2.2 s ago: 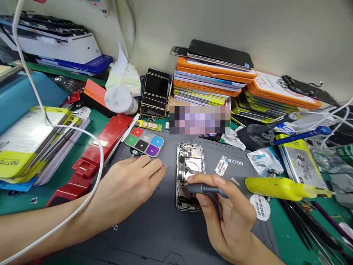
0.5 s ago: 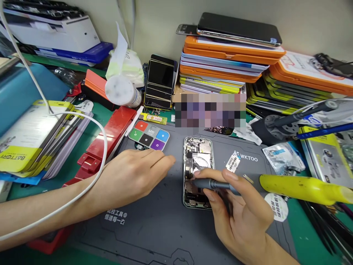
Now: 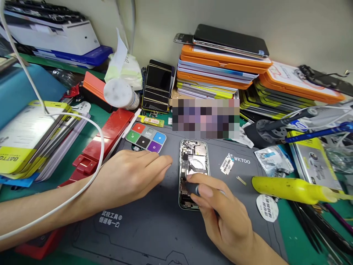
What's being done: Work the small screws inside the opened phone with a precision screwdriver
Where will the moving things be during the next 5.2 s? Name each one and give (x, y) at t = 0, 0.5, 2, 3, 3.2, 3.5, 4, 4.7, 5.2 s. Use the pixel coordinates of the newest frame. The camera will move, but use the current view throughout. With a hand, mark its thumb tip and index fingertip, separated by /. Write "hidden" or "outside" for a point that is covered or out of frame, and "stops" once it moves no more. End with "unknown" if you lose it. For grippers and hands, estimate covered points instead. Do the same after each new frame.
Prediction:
dark gray precision screwdriver: (194, 189) (195, 186) (208, 197) (203, 201) (201, 202) (200, 204) (201, 201) (259, 184) (233, 193)
left hand: (164, 165)/(168, 167) (164, 166)/(169, 165) (174, 187)/(171, 187) (162, 161)/(166, 164) (170, 179)/(174, 178) (172, 188)/(180, 183) (169, 188)/(181, 182) (171, 212)/(177, 203) (168, 216)/(176, 206)
right hand: (203, 192)/(194, 181) (200, 191)/(198, 179) (205, 195)/(214, 181) (214, 190)/(193, 185) (216, 193)/(192, 187) (214, 193)/(191, 188) (212, 193)/(192, 187) (247, 182)/(276, 152) (221, 182)/(229, 171)

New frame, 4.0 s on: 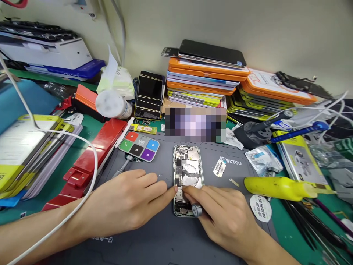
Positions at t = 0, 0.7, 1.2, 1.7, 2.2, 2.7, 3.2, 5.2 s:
dark gray precision screwdriver: (195, 206) (244, 184) (222, 195) (207, 210) (204, 201) (193, 203) (198, 199) (209, 239)
left hand: (162, 195)/(175, 188) (164, 219)/(171, 210) (161, 224)/(171, 213) (159, 217)/(172, 206) (160, 213)/(168, 207) (161, 207)/(174, 197) (155, 196)/(175, 187) (167, 213)/(177, 218)
right hand: (205, 197)/(186, 192) (236, 183)/(256, 153) (212, 185)/(215, 174) (201, 206)/(209, 191) (196, 199)/(202, 182) (201, 207)/(197, 191) (198, 208)/(207, 185) (222, 228)/(201, 224)

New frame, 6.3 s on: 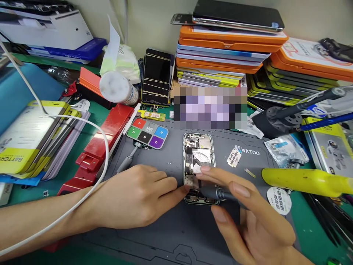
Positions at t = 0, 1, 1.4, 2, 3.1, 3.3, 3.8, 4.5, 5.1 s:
dark gray precision screwdriver: (215, 193) (226, 187) (221, 218) (241, 177) (227, 178) (226, 178) (231, 178) (232, 187) (235, 173)
left hand: (176, 194)/(190, 187) (179, 198)/(189, 190) (183, 208)/(178, 208) (158, 158)/(170, 159) (169, 158)/(171, 162) (178, 183)/(185, 180) (176, 183)/(182, 187) (168, 203)/(161, 203) outside
right hand: (221, 206)/(234, 182) (231, 190)/(245, 161) (216, 223)/(251, 220) (248, 178)/(267, 156) (233, 170)/(232, 148) (231, 171)/(228, 147) (240, 162)/(232, 143) (234, 161)/(223, 142) (234, 157)/(226, 144)

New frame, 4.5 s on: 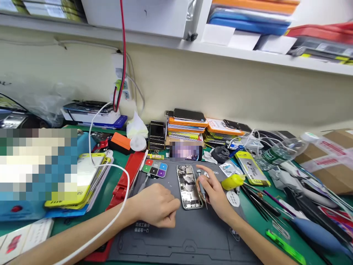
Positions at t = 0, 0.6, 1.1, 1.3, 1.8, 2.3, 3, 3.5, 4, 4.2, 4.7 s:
dark gray precision screwdriver: (202, 190) (203, 184) (209, 180) (211, 184) (209, 184) (208, 183) (203, 182) (201, 181) (199, 181) (198, 185) (178, 196)
left hand: (173, 210)/(168, 212) (188, 263)/(194, 253) unknown
right hand: (198, 175)/(195, 168) (200, 174)/(196, 169) (214, 174)/(209, 166) (216, 174)/(209, 167) (211, 174)/(207, 168) (210, 174)/(205, 169) (208, 177)/(204, 169) (205, 179)/(206, 177) (204, 179)/(203, 177) (201, 186)/(198, 183) (190, 208)/(179, 205)

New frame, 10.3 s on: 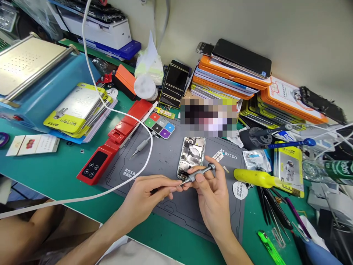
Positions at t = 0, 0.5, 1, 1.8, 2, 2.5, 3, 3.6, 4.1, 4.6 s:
dark gray precision screwdriver: (197, 174) (197, 175) (207, 177) (199, 171) (195, 172) (194, 173) (194, 174) stops
left hand: (173, 185)/(184, 184) (173, 188)/(185, 187) (172, 182)/(181, 179) (171, 177)/(180, 168) (171, 177)/(180, 167) (171, 177)/(180, 168) (171, 178)/(181, 168) (171, 179)/(183, 169) (172, 176)/(181, 167) (161, 144)/(167, 146)
right hand: (199, 171)/(204, 157) (199, 171)/(204, 156) (202, 178)/(226, 169) (196, 172)/(209, 159) (193, 175)/(204, 162) (201, 185)/(203, 168) (204, 183)/(201, 168) (200, 181)/(200, 166) (194, 176)/(201, 163) (195, 180)/(199, 166)

